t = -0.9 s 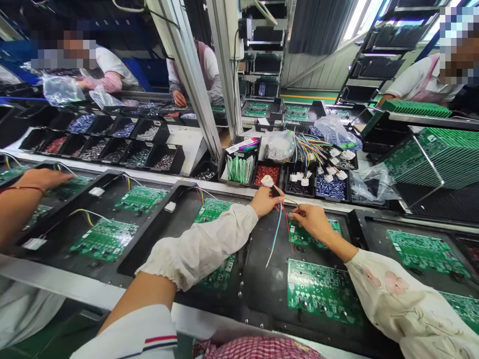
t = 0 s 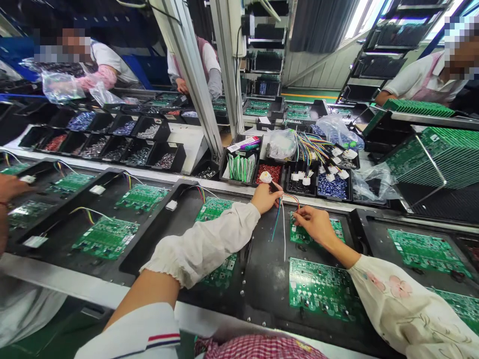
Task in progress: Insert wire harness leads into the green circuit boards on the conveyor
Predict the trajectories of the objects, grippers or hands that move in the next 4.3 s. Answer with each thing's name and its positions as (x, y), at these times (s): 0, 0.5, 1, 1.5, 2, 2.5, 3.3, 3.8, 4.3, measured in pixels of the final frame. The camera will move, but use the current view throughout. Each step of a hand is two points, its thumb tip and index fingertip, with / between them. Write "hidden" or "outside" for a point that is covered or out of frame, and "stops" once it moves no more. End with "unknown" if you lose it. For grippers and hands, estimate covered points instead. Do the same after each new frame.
right hand: (293, 215)/(295, 217) (293, 214)/(296, 219) (309, 213)/(310, 214) (309, 210)/(310, 212) (308, 210)/(310, 213) (308, 210)/(310, 213) (293, 215)/(293, 214) (293, 215)/(293, 215) (290, 228)/(292, 233)

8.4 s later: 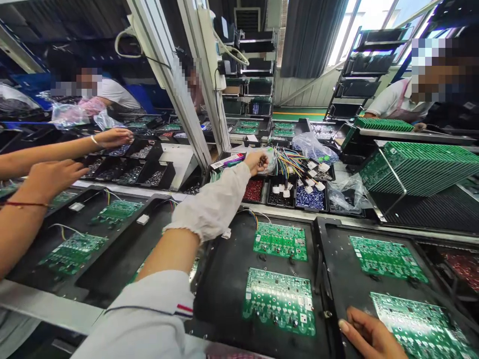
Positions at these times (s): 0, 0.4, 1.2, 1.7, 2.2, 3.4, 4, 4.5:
left hand: (269, 157)/(271, 165) (294, 242)/(284, 250) (267, 245)/(260, 248) (265, 238)/(264, 249) (259, 251)/(259, 248) (260, 280)/(258, 282) (266, 282)/(264, 291) (260, 277)/(259, 281)

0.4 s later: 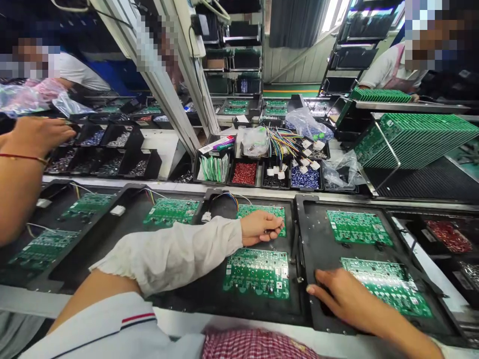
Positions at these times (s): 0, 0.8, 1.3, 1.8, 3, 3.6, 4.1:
left hand: (290, 221)/(281, 229) (263, 226)/(257, 230) (261, 220)/(260, 230) (256, 233)/(256, 230) (258, 259)/(257, 261) (264, 261)/(262, 268) (259, 256)/(257, 260)
right hand: (310, 279)/(321, 287) (277, 208)/(278, 209) (266, 219)/(267, 216) (275, 210)/(276, 209) (281, 260)/(280, 259) (266, 264)/(268, 259) (279, 259)/(277, 257)

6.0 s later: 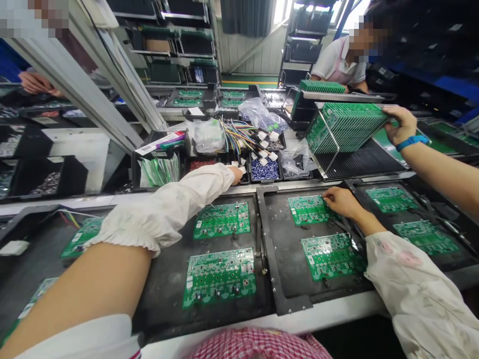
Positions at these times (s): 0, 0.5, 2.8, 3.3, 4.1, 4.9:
right hand: (327, 199)/(323, 198) (249, 196)/(248, 191) (212, 209)/(211, 208) (177, 208)/(180, 209) (186, 263)/(193, 259) (185, 266)/(194, 261)

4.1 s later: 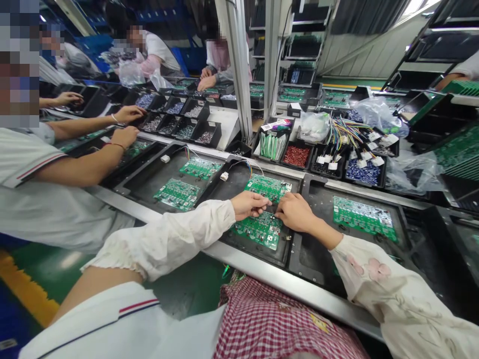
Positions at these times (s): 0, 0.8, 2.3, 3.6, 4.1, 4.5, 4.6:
black tray holding two green circuit boards: (359, 244) (359, 244) (346, 238) (325, 229) stops
left hand: (269, 201)/(271, 205) (271, 208)/(270, 204) (344, 241)/(325, 239) (343, 206)/(336, 211) (345, 211)/(343, 216) (347, 214)/(343, 222) (345, 213)/(341, 221)
right hand: (276, 214)/(279, 215) (276, 216)/(281, 216) (372, 205)/(375, 208) (355, 199)/(351, 202) (357, 202)/(355, 205) stops

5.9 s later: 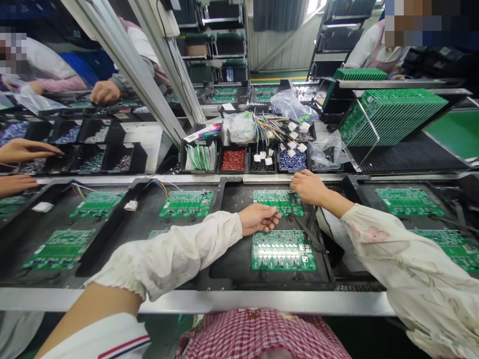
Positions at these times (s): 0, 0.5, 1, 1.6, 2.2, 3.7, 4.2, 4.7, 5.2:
left hand: (279, 207)/(279, 217) (282, 210)/(282, 222) (286, 235)/(276, 237) (284, 240)/(283, 237) (268, 169)/(270, 164) (309, 192)/(298, 193) (297, 162)/(296, 162) (294, 142)/(300, 141) (283, 225)/(282, 231)
right hand: (293, 188)/(294, 190) (281, 215)/(284, 216) (301, 233)/(300, 234) (300, 234)/(300, 235) (299, 234)/(298, 235) (307, 215)/(306, 215) (305, 229)/(303, 232) (307, 232)/(305, 233) (301, 233)/(303, 234)

